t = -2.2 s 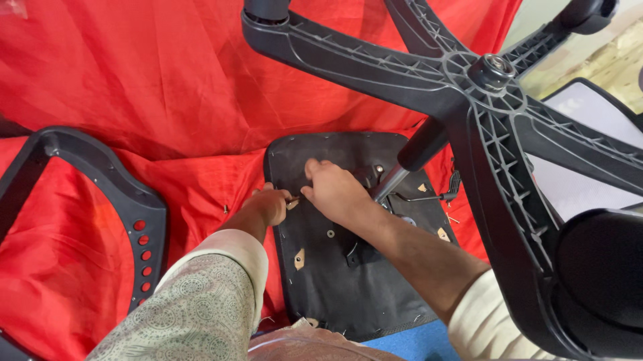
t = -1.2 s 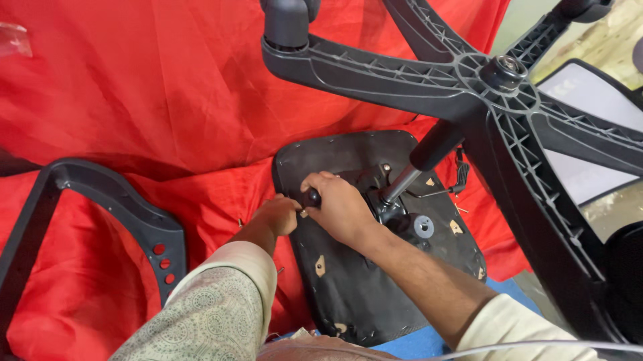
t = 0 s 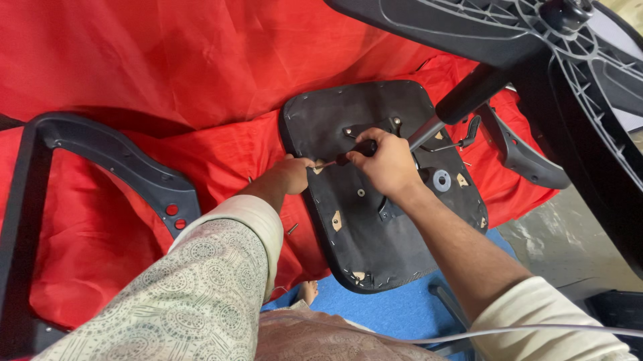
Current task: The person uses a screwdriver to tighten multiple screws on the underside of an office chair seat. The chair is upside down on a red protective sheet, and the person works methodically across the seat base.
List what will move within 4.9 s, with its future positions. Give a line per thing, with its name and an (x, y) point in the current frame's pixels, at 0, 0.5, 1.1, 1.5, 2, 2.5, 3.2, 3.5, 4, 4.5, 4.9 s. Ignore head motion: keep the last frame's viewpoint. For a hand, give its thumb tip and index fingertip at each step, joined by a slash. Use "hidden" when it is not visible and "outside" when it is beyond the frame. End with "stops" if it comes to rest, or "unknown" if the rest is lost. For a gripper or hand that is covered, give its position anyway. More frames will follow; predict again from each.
black-handled screwdriver: (352, 153) (341, 163) (339, 155) (339, 154) (341, 160) (337, 156) (339, 154) (339, 155) (343, 159) (354, 160) (354, 161)
right hand: (349, 157)/(360, 143) (350, 174)/(337, 160) (341, 163)/(349, 136) (326, 160)/(345, 138) (351, 168)/(338, 139) (334, 167)/(337, 144) (332, 147)/(348, 143) (336, 141)/(349, 144) (346, 137)/(355, 152) (373, 135)/(375, 151) (370, 135)/(373, 153)

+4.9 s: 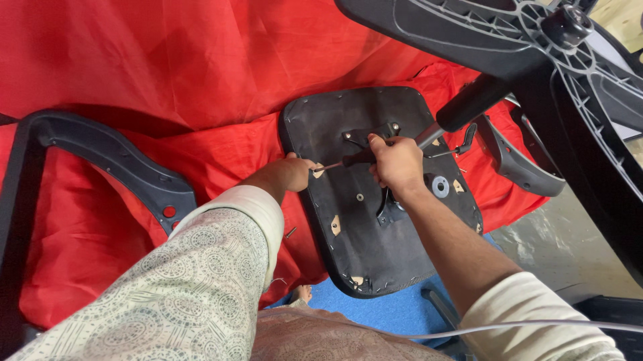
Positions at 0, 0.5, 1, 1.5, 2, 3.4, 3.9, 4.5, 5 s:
black-handled screwdriver: (355, 159) (345, 157) (338, 156) (330, 160) (340, 151) (347, 157) (348, 158) (337, 154) (332, 156)
right hand: (371, 135)/(373, 152) (347, 153)/(355, 147) (328, 150)/(349, 137) (328, 172)/(322, 148) (333, 159)/(341, 137) (342, 160)/(354, 148) (343, 154)/(354, 153) (334, 161)/(344, 128) (328, 166)/(320, 145)

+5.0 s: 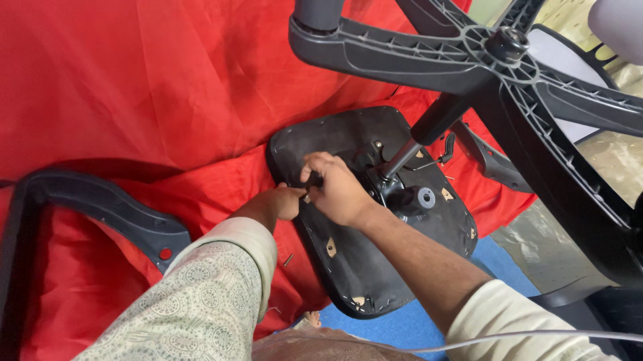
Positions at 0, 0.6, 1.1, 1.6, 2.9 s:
right hand: (311, 191)/(300, 173) (314, 188)/(311, 171) (297, 177)/(316, 165) (308, 184)/(308, 163) (317, 184)/(319, 160)

